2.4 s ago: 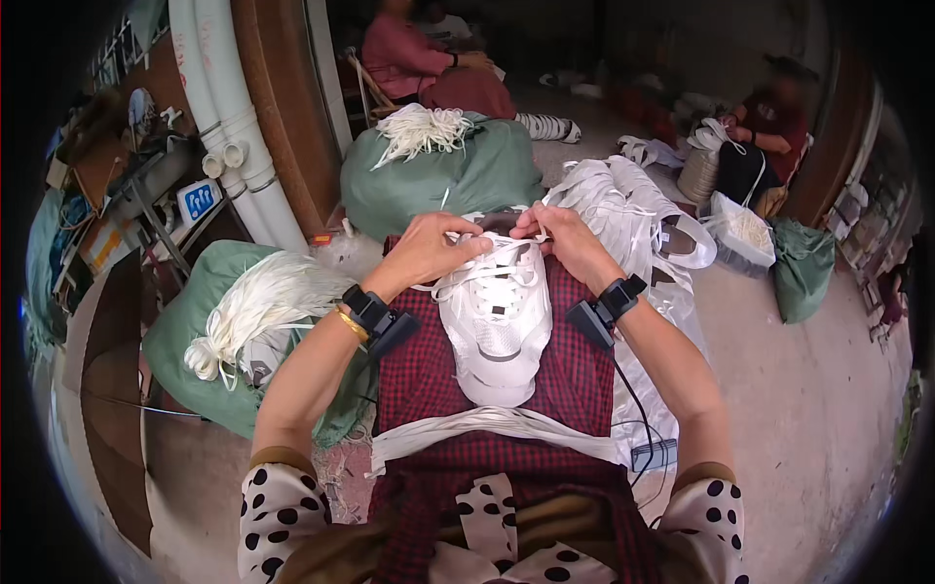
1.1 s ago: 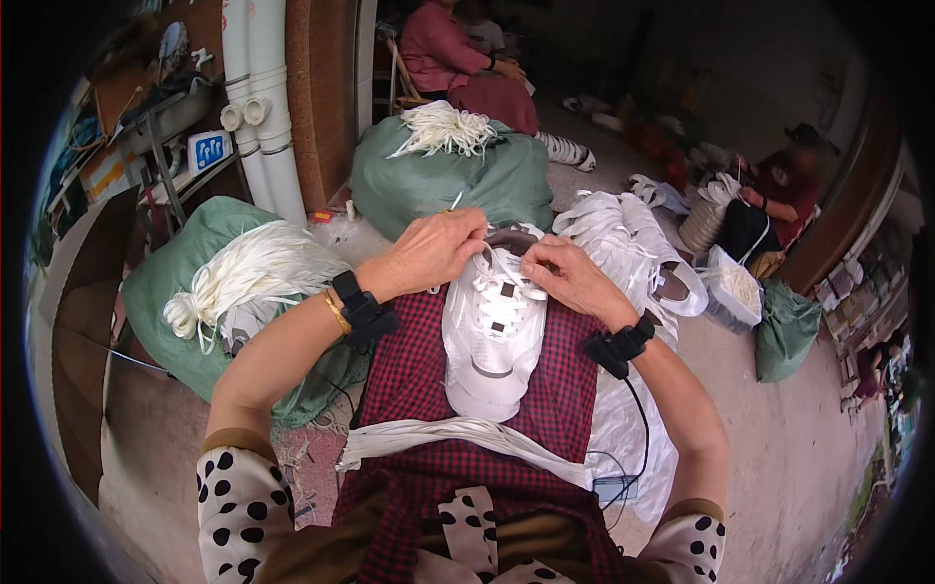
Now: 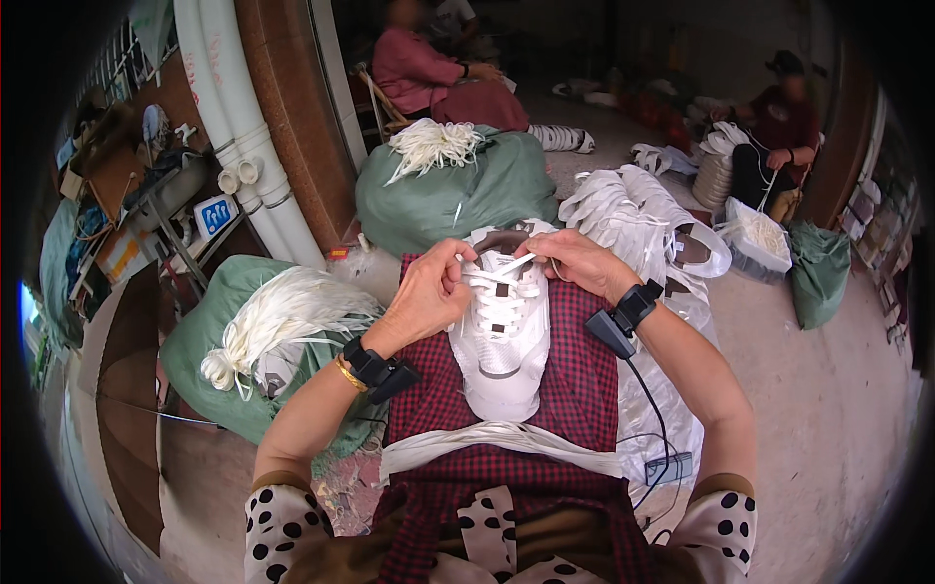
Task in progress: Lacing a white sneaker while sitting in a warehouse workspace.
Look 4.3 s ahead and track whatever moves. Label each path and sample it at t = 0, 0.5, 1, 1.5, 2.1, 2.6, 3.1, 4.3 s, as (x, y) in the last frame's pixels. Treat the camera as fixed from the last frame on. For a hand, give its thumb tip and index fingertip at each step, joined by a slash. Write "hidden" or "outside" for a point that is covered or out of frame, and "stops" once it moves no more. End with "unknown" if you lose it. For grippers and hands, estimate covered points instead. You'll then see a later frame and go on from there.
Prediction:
left hand: (458, 288)/(467, 265) (463, 285)/(472, 274) (453, 322)/(464, 309) (466, 301)/(470, 295) (462, 287)/(456, 279) (465, 267)/(464, 266) (432, 252)/(434, 242) (358, 246)/(361, 238)
right hand: (528, 242)/(518, 259) (527, 248)/(523, 267) (542, 295)/(541, 284) (527, 312)/(541, 312) (563, 290)/(566, 283) (567, 251)/(578, 280) (561, 278)/(552, 255) (664, 261)/(665, 259)

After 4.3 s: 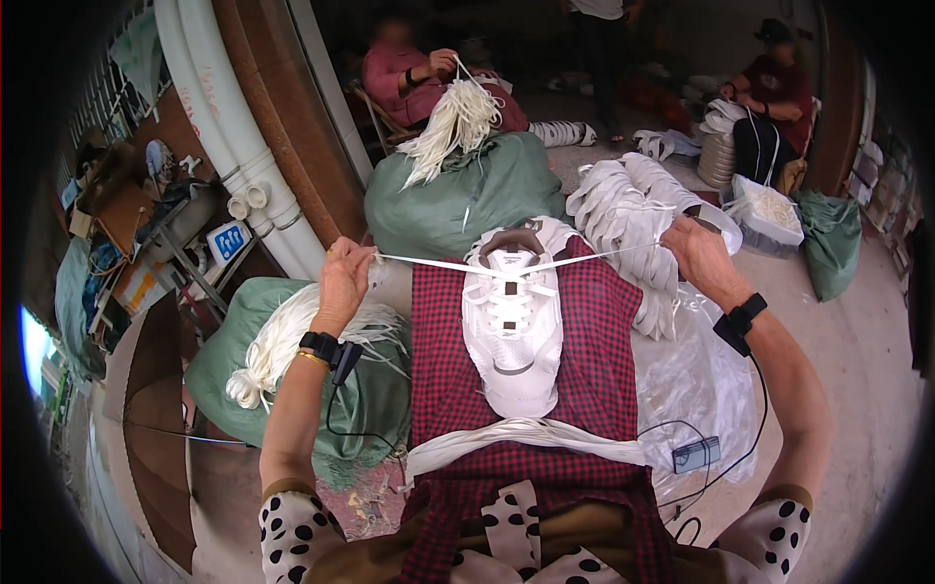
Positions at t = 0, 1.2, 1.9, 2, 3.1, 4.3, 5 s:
white shoelace: (510, 276) (507, 277) (507, 277) (506, 277) (508, 299) (511, 277) (514, 284)
left hand: (369, 258)/(371, 251) (371, 263)/(374, 256) (366, 261)/(371, 252) (366, 261)/(370, 252) (449, 168)/(455, 155) (377, 272)/(378, 264) (512, 262)/(517, 262)
right hand: (670, 245)/(671, 242) (664, 240)/(666, 237) (659, 179)/(656, 176) (658, 180)/(656, 176) (509, 275)/(513, 269) (682, 236)/(675, 227) (545, 266)/(545, 260)

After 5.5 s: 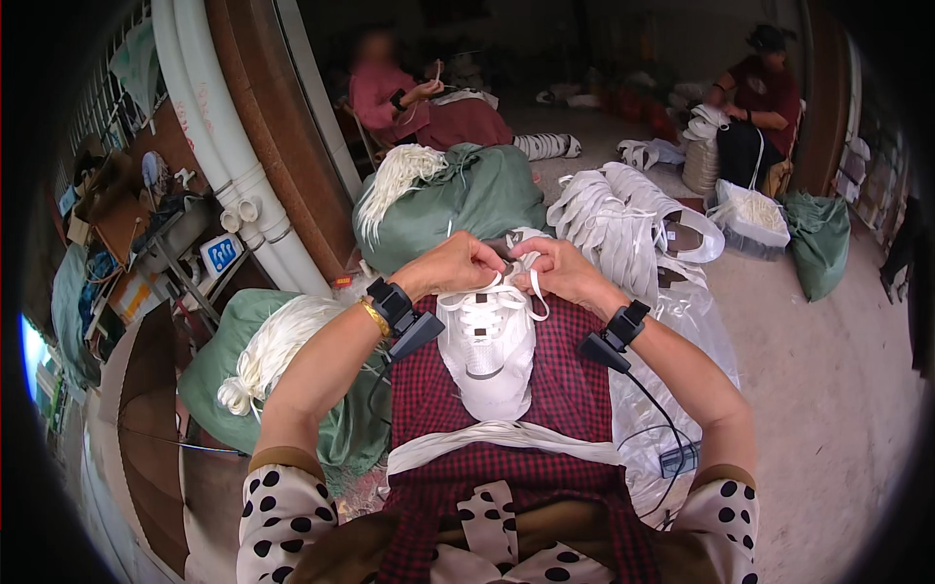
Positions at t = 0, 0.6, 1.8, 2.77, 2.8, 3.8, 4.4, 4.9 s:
white sneaker upper: (488, 342) (488, 334) (493, 339) (491, 335) (490, 334) (547, 271) (476, 340) (653, 215)
white shoelace: (488, 293) (481, 285) (476, 299) (477, 291) (476, 290) (555, 242) (468, 316) (631, 294)
white sneaker upper: hidden hidden hidden hidden hidden (493, 339) (477, 382) (650, 206)
left hand: (493, 277)/(498, 275) (410, 249)/(420, 249) (454, 279)/(459, 270) (439, 282)/(444, 269) (436, 286)/(440, 271) (454, 270)/(458, 275) (444, 270)/(450, 289) (480, 267)/(481, 279)
right hand: (512, 281)/(513, 270) (515, 265)/(507, 269) (475, 278)/(467, 263) (532, 248)/(531, 245) (519, 246)/(518, 242) (567, 188)/(553, 214) (478, 248)/(488, 251) (668, 195)/(652, 199)

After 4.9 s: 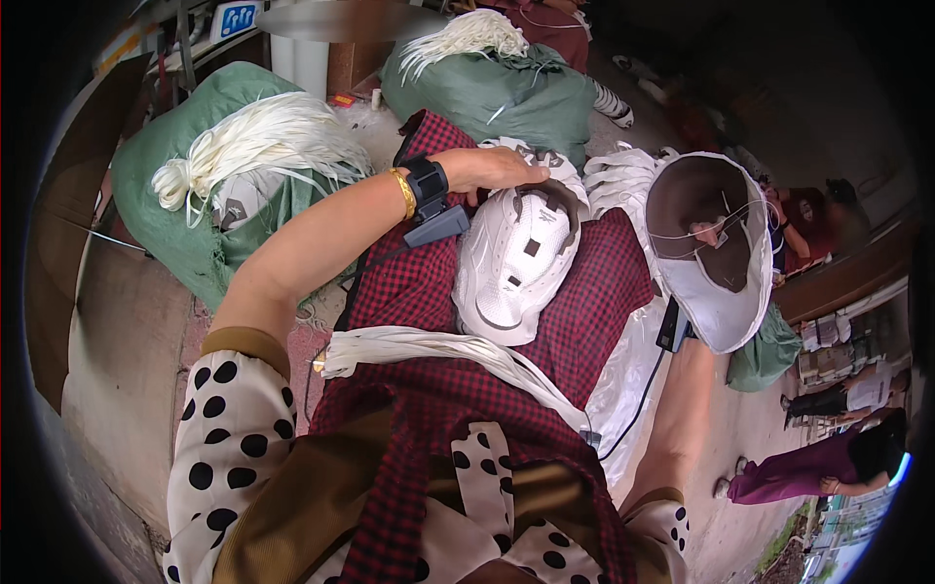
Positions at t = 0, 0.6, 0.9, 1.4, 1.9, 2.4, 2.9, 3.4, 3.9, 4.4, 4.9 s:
white sneaker upper: (711, 248) (707, 325) (694, 354) (577, 376) (552, 397) (602, 403) stops
white shoelace: (674, 300) (740, 349) (730, 374) (583, 372) (556, 392) (597, 402) stops
white sneaker upper: (701, 234) (696, 301) (680, 326) hidden hidden hidden hidden hidden hidden hidden hidden
white sneaker upper: (514, 260) (505, 239) (488, 237) (471, 231) (476, 235) (513, 254) (519, 256) (520, 254) (518, 257) (527, 262) (545, 252)
left hand: (550, 176)/(527, 183) (529, 164)/(524, 176) (513, 166)/(509, 178) (496, 159)/(495, 167) (504, 162)/(501, 174) (544, 193)/(531, 190) (506, 212)/(516, 181) (478, 169)/(483, 136) (463, 124)/(452, 123) (471, 205)/(491, 174) (521, 321)/(520, 316)
right hand: (721, 239)/(706, 230) (726, 322)/(711, 312) (720, 355)/(705, 350) (620, 359)/(612, 362) (592, 382)/(587, 383) (648, 313)/(649, 304) (546, 273)/(573, 222) (602, 253)/(606, 219) (542, 278)/(549, 215) (548, 281)/(557, 230) (550, 335)/(545, 351)

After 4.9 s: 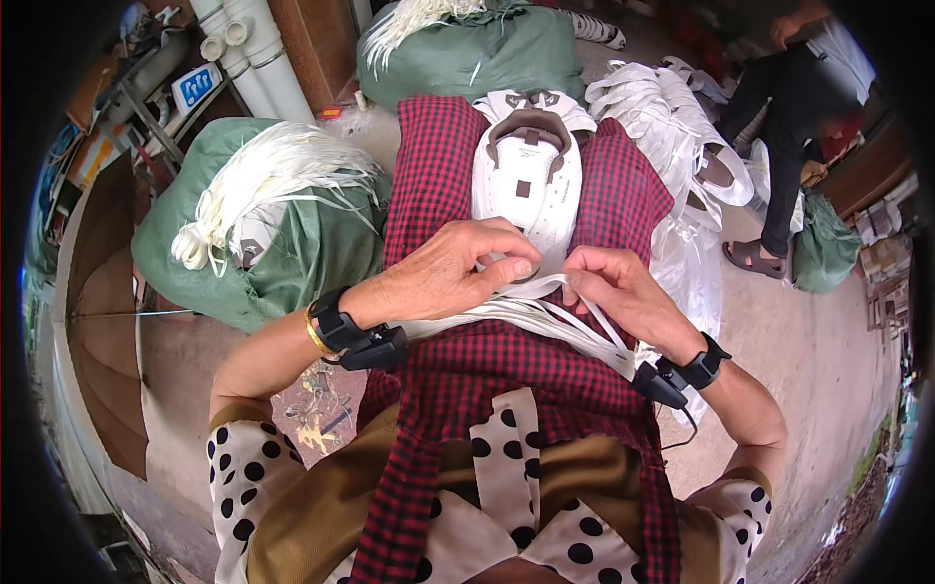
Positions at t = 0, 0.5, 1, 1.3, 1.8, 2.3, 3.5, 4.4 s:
white shoelace: (546, 282) (519, 159) (567, 350) (568, 243) (541, 184) (584, 218) (537, 217) (531, 219)
left hand: (528, 270)/(531, 265) (276, 128)/(298, 201) (537, 355)/(537, 354) (554, 233)/(544, 237) (499, 225)/(512, 148) (507, 225)/(519, 145) (505, 229)/(518, 147) (514, 222)/(512, 211)
right hand: (569, 278)/(570, 295) (717, 222)/(720, 228) (674, 214)/(672, 204) (581, 217)/(547, 227) (548, 182)/(550, 189) (566, 211)/(564, 208) (545, 219)/(548, 212) (543, 222)/(539, 212)

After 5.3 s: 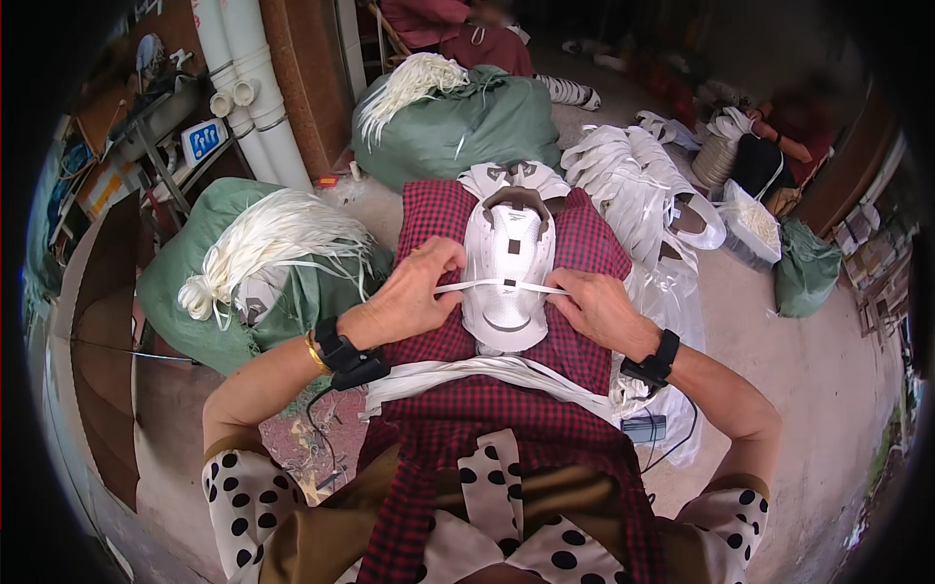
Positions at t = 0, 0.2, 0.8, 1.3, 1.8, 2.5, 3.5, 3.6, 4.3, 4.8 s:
left hand: (440, 278)/(446, 252) (450, 290)/(459, 273) (121, 300)/(119, 288) (115, 301)/(110, 292) (473, 242)/(472, 239) (479, 283)/(476, 280) (476, 284)/(481, 268) (472, 282)/(484, 262) (464, 282)/(476, 279) (478, 274)/(469, 271)
right hand: (556, 299)/(558, 290) (582, 297)/(583, 292) (806, 343)/(804, 343) (787, 301)/(785, 289) (540, 265)/(536, 265) (539, 291)/(535, 285) (530, 291)/(521, 269) (534, 285)/(523, 263) (531, 280)/(533, 273) (520, 276)/(530, 274)

